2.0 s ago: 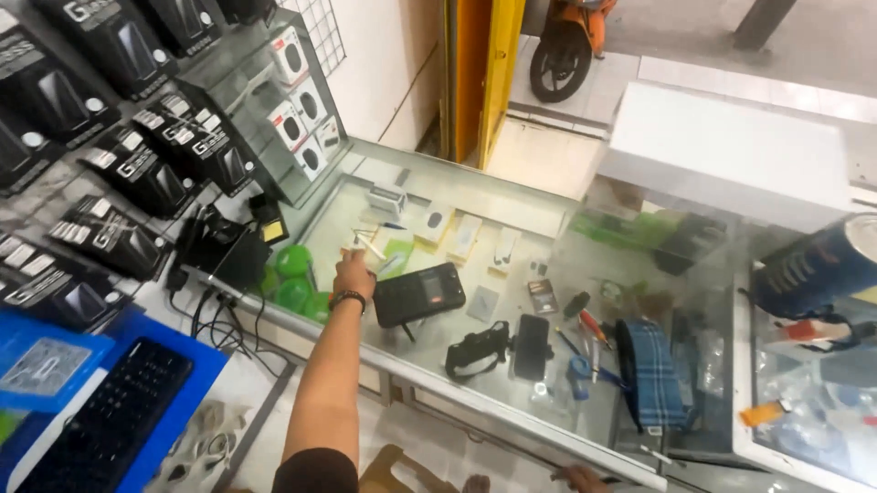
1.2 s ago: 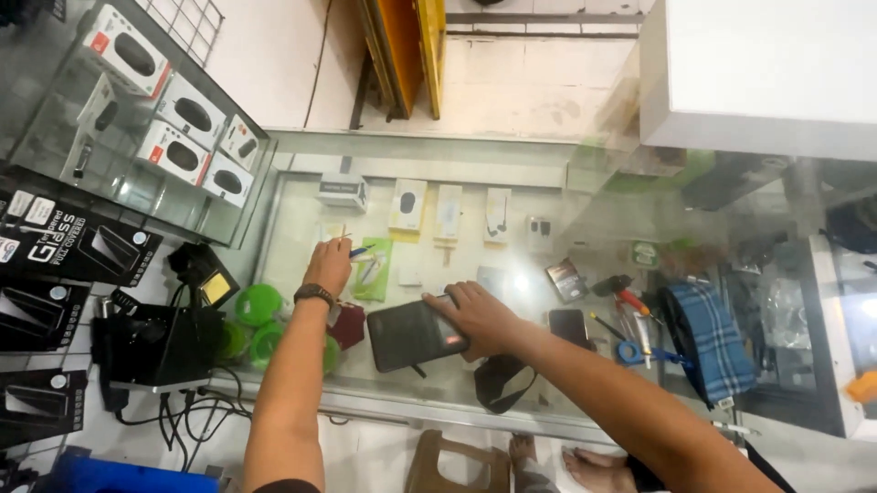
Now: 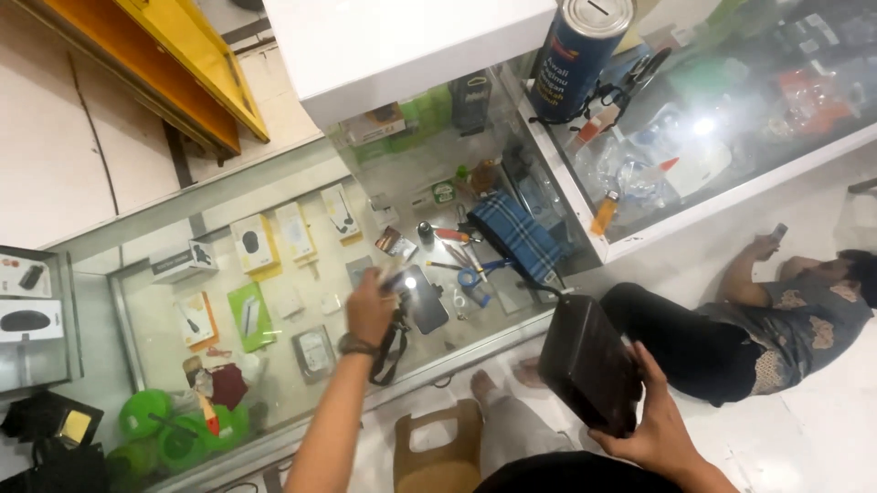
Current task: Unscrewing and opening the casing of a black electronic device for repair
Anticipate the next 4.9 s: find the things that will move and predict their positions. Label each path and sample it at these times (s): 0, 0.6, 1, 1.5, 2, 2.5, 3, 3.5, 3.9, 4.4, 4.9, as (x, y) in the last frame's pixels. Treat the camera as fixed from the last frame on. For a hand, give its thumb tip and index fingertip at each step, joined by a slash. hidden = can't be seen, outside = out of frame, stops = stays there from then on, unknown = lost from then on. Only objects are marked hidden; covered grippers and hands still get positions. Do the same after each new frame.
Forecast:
black portable radio: (591, 364) (719, 402) (754, 417) (825, 449) outside outside outside outside outside outside outside
white and blue probes with yellow wire: (389, 279) (446, 237) (438, 246) (582, 327) outside outside outside outside outside outside outside
screwdriver with clear red handle: (451, 234) (457, 238) (461, 240) (614, 314) outside outside outside hidden hidden hidden outside
left hand: (377, 285)/(371, 272) (456, 256)/(444, 260) (461, 258)/(438, 266) (632, 323)/(611, 321) outside outside outside outside outside outside outside
right hand: (595, 438)/(636, 346) (690, 469)/(783, 407) (720, 481)/(818, 427) outside outside outside outside outside outside outside outside

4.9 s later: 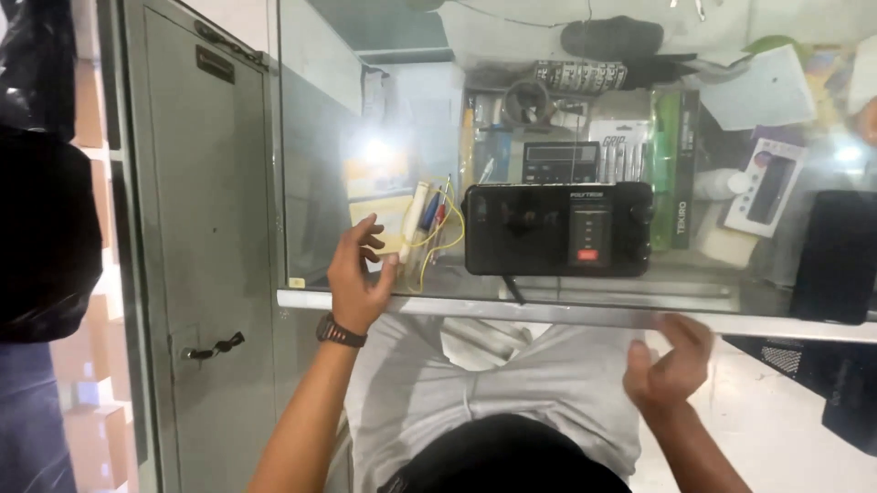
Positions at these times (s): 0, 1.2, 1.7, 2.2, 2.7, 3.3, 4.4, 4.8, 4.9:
black portable radio: (556, 230) (556, 230) (556, 220) (562, 206) (532, 185) (603, 298) (599, 316) (572, 257) (572, 255)
screwdriver with clear red handle: (440, 219) (595, 319) (757, 288) (711, 325) (612, 356) (764, 334) (770, 316) (698, 255) (698, 249)
black battery cover with orange pad: hidden hidden hidden hidden (557, 260) (665, 331) (660, 336) (623, 278) (623, 274)
left hand: (393, 252)/(376, 215) (415, 284)/(378, 259) (534, 285)/(574, 177) (533, 263)/(563, 184) (478, 233)/(534, 201) (506, 333)/(483, 268) (522, 382)/(477, 292) (524, 310)/(477, 228) (520, 306)/(477, 226)
right hand: (645, 333)/(664, 313) (587, 349)/(599, 326) (773, 302)/(773, 289) (751, 342)/(726, 326) (647, 339)/(627, 337) (692, 323)/(744, 333) (704, 326)/(751, 322) (658, 251)/(687, 263) (651, 250)/(685, 231)

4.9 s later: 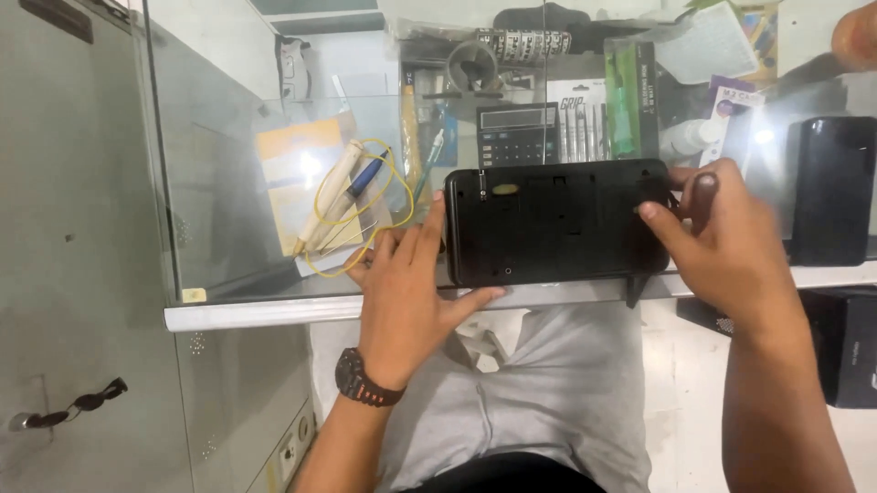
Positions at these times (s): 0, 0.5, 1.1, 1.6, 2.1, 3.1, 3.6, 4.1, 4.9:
screwdriver with clear red handle: (700, 200) (659, 164) (518, 178) hidden hidden hidden hidden hidden (540, 176)
left hand: (503, 292)/(437, 195) (503, 298)/(449, 167) (500, 299)/(458, 175) (500, 302)/(462, 178) (508, 305)/(466, 181) (506, 303)/(467, 180) (509, 303)/(470, 180) (507, 301)/(470, 181) (480, 205)/(491, 193)
right hand: (652, 204)/(683, 180) (671, 149)/(673, 143) (504, 172)/(525, 159) (473, 179)/(519, 163) (489, 174)/(553, 174) (560, 181)/(565, 197) (503, 169)/(521, 154) (510, 199)/(473, 190) (579, 180)/(549, 160)

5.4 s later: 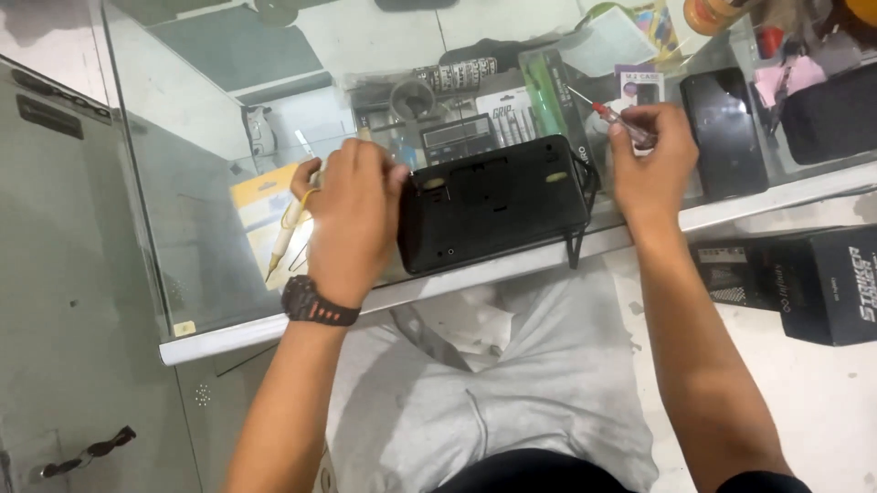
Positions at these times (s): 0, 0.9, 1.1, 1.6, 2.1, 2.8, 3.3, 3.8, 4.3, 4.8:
black portable radio: (493, 204) (493, 206) (492, 205) (493, 204) (491, 194) (486, 199) (485, 202) (488, 213) (482, 219) (476, 218)
white and blue probes with yellow wire: (299, 219) (288, 169) (308, 189) stops
screwdriver with clear red handle: (617, 120) (591, 121) (591, 121) (591, 121) (591, 121) (591, 121) (591, 121) (595, 122) (684, 170) (610, 226)
black battery cover with orange pad: (545, 201) (553, 197) (548, 206) (558, 200) (685, 159) (723, 120) (637, 56) (603, 74) stops
left hand: (408, 174)/(386, 177) (380, 165)/(370, 136) (463, 251)/(401, 157) (468, 274)/(434, 179) (470, 262)/(416, 170) (470, 262)/(414, 169) (469, 263)/(411, 165) (466, 268)/(423, 193) (471, 283)/(412, 208) (471, 280)/(404, 209)
right hand: (616, 127)/(630, 115) (500, 254)/(502, 207) (497, 253)/(503, 203) (532, 242)/(535, 185) (754, 146)/(691, 119) (737, 82)/(707, 96) (666, 80)/(693, 35) (621, 134)/(626, 121) (700, 181)/(708, 160) (628, 236)/(623, 225)

